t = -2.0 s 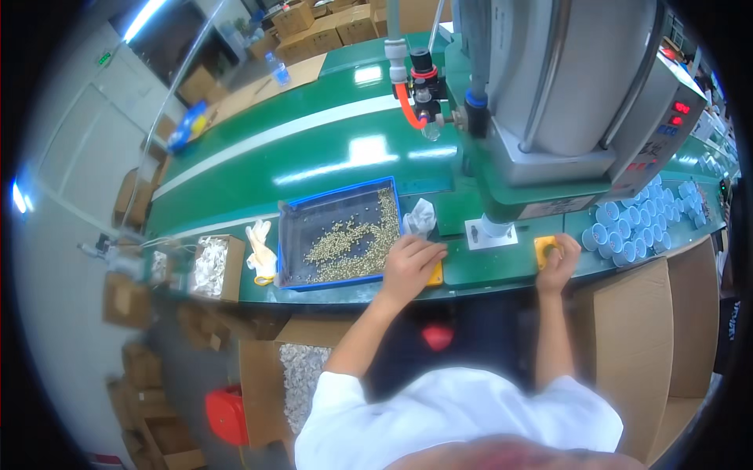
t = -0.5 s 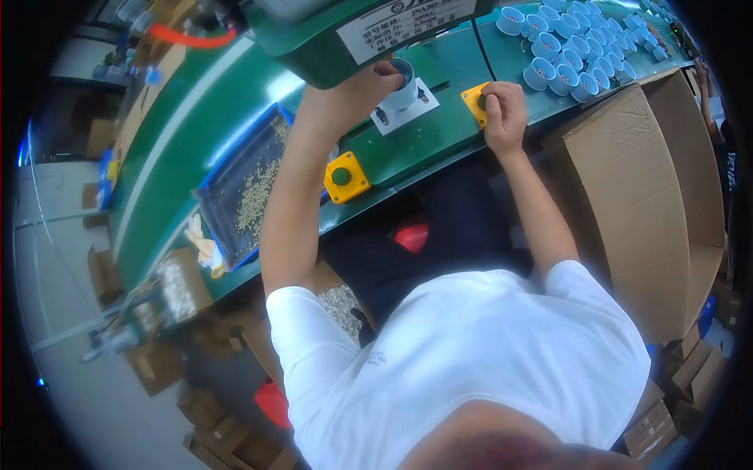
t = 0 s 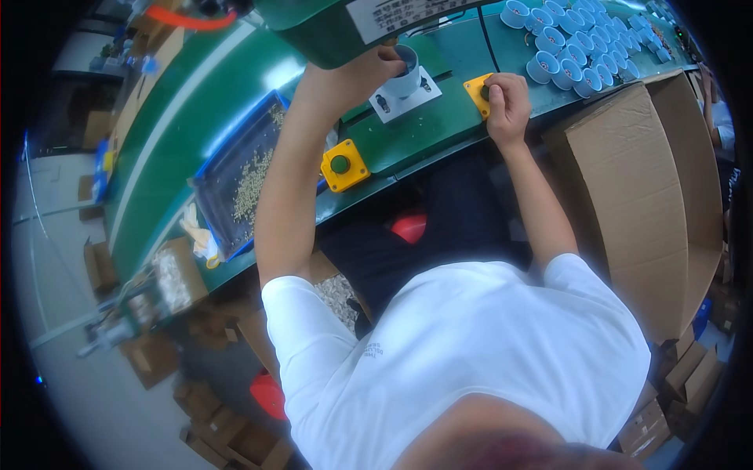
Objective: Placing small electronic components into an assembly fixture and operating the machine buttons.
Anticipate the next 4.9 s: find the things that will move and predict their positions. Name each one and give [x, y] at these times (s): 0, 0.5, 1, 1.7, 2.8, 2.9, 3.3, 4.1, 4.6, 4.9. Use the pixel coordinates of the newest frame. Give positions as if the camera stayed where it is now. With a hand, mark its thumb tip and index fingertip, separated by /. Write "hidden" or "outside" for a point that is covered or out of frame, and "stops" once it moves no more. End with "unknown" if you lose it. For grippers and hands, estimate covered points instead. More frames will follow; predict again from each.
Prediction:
light blue plastic cup housing: [542, 67] [542, 67] [542, 67] [542, 67] [542, 67] [542, 67] [542, 67] [523, 59] [399, 68] [400, 73]
left hand: [402, 62]/[390, 54] [404, 64]/[394, 57] [356, 169]/[346, 162] [297, 169]/[292, 166] [285, 172]/[282, 170] [286, 172]/[283, 170] [275, 189]/[272, 188] [283, 172]/[280, 172] [280, 172]/[278, 171] [278, 172]/[273, 167]
right hand: [494, 85]/[489, 82] [496, 83]/[491, 81] [494, 98]/[494, 90] [500, 87]/[498, 79] [404, 84]/[424, 36] [388, 83]/[403, 32] outside [510, 67]/[521, 55] [379, 93]/[407, 40] [432, 87]/[455, 55]

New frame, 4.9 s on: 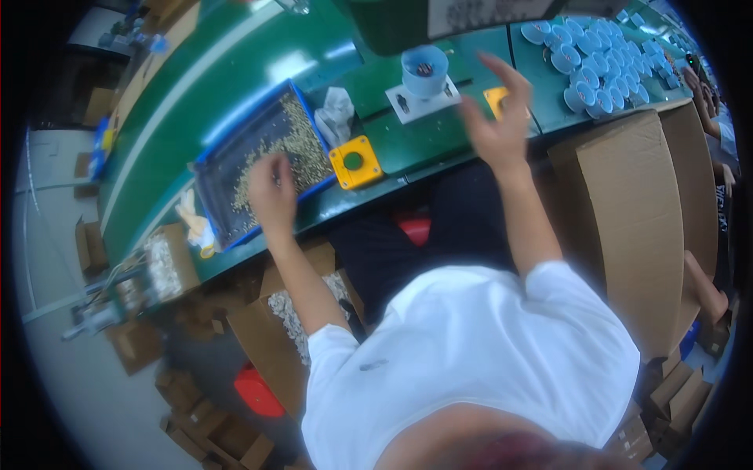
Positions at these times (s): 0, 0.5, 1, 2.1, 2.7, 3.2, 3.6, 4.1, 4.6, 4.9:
left hand: [285, 162]/[281, 157] [348, 158]/[348, 152] [347, 161]/[345, 157] [389, 134]/[386, 128] [418, 61]/[406, 55] [437, 72]/[428, 57] [441, 74]/[427, 57] [362, 159]/[353, 161] [296, 150]/[285, 128] [308, 144]/[306, 125]
right hand: [459, 93]/[485, 65] [506, 114]/[507, 105] [499, 121]/[503, 107] [511, 124]/[522, 107] [502, 123]/[515, 107] [507, 125]/[516, 108] [509, 125]/[521, 106] [506, 124]/[514, 101] [495, 123]/[504, 106] [498, 126]/[506, 110]

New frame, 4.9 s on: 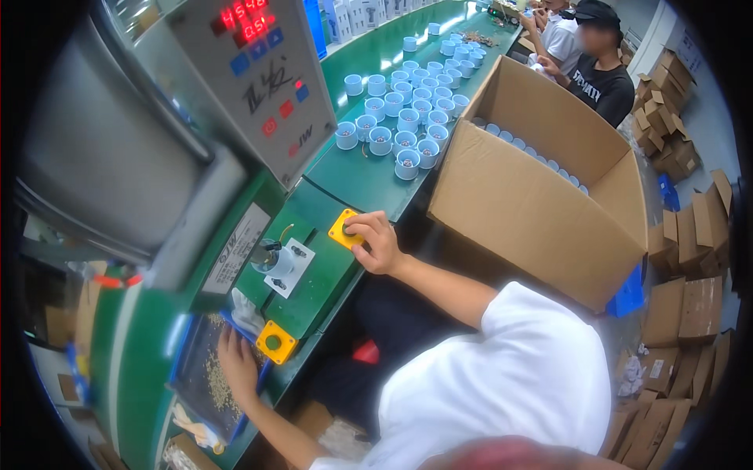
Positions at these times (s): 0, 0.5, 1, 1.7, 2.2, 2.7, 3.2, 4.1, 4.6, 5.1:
light blue plastic cup housing: [407, 163] [407, 163] [407, 163] [407, 163] [407, 163] [407, 163] [407, 163] [405, 183] [300, 242] [284, 258]
left hand: [241, 341]/[231, 327] [242, 352]/[240, 350] [240, 356]/[239, 353] [236, 361]/[231, 358] [212, 364]/[204, 367] [197, 365]/[190, 370] [209, 363]/[200, 364] [237, 348]/[235, 349] [245, 347]/[240, 347] [246, 347]/[241, 347]
right hand: [355, 245]/[352, 230] [357, 242]/[352, 230] [270, 276]/[262, 229] [275, 165]/[275, 140] [366, 190]/[366, 183] [346, 214]/[341, 206] [355, 221]/[352, 214] [386, 188]/[403, 173] [307, 265]/[300, 214] [278, 284]/[266, 236]

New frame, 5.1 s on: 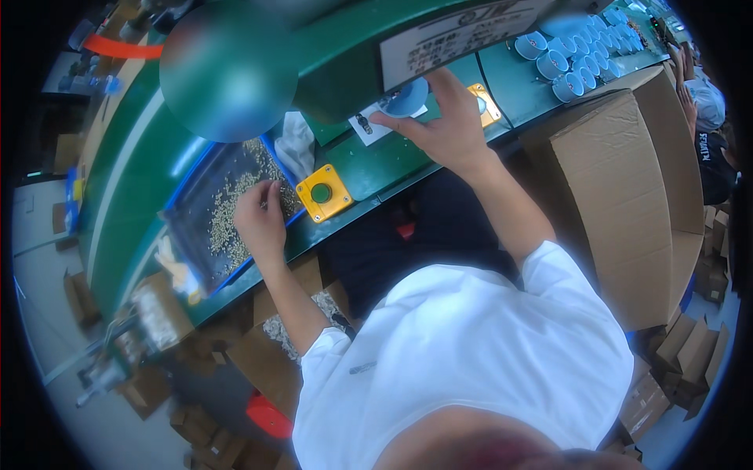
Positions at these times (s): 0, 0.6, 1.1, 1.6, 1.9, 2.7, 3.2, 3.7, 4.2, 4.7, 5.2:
light blue plastic cup housing: [404, 96] [383, 99] stops
left hand: [276, 186]/[269, 184] [326, 190]/[323, 189] [323, 176]/[318, 172] [308, 198]/[303, 194] [311, 197]/[306, 196] [311, 197]/[307, 195] [323, 164]/[320, 159] [334, 153]/[331, 145] [347, 109]/[333, 92] [361, 90]/[350, 80] [321, 192]/[316, 181]
right hand: [374, 124]/[390, 60] [437, 98]/[445, 66] [462, 115]/[465, 106] [470, 111]/[473, 108] [470, 113]/[473, 111] [468, 117]/[470, 116] [463, 117]/[468, 103] [463, 121]/[465, 107] [474, 114]/[474, 100] [467, 117]/[468, 102] [465, 120]/[467, 107]

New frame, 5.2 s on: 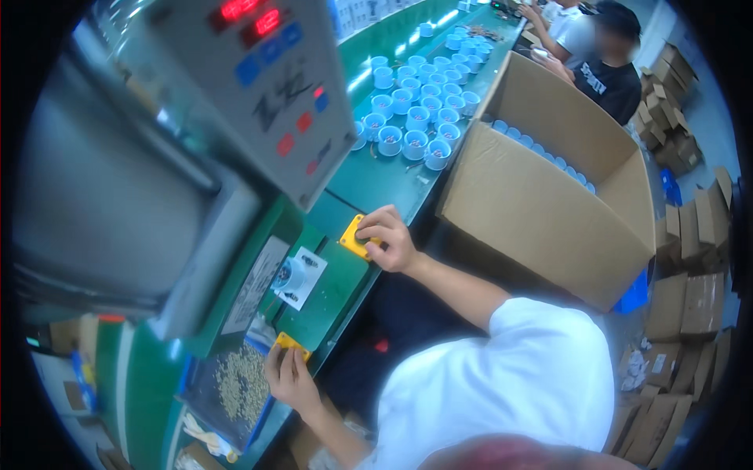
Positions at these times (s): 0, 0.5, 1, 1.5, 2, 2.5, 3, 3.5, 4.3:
light blue plastic cup housing: [288, 274] [288, 274] [288, 274] [288, 274] [350, 192] hidden hidden hidden hidden
light blue plastic cup housing: hidden hidden hidden hidden hidden hidden [308, 273] [291, 280] [288, 284]
left hand: [291, 352]/[283, 346] [252, 374]/[248, 374] [248, 373]/[245, 372] [247, 373]/[245, 374] [246, 374]/[244, 374] [247, 379]/[244, 379] [246, 372]/[243, 373] [248, 374]/[245, 375] [292, 349]/[290, 352]
right hand: [367, 247]/[362, 237] [370, 251]/[364, 236] [374, 239]/[366, 224] [312, 280]/[303, 239] [328, 213]/[337, 173] [328, 143]/[329, 116] [311, 291]/[306, 239] [288, 292]/[276, 249] [377, 234]/[370, 224]

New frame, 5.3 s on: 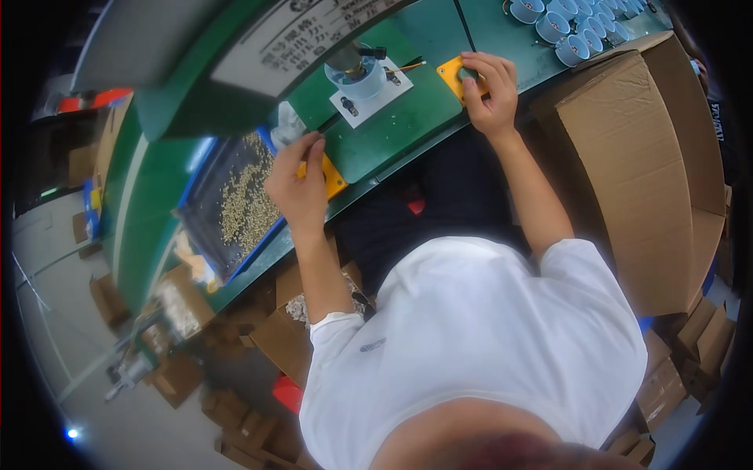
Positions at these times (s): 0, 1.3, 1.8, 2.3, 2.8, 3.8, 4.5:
light blue plastic cup housing: hidden hidden hidden hidden hidden [517, 6] [365, 64]
left hand: [316, 140]/[310, 133] [324, 182]/[312, 174] [266, 192]/[255, 187] [274, 180]/[273, 178] stops
right hand: [468, 76]/[466, 62] [475, 84]/[467, 67] [465, 84]/[462, 67] [450, 83]/[450, 53] [356, 95]/[370, 30] outside [355, 93]/[377, 27]

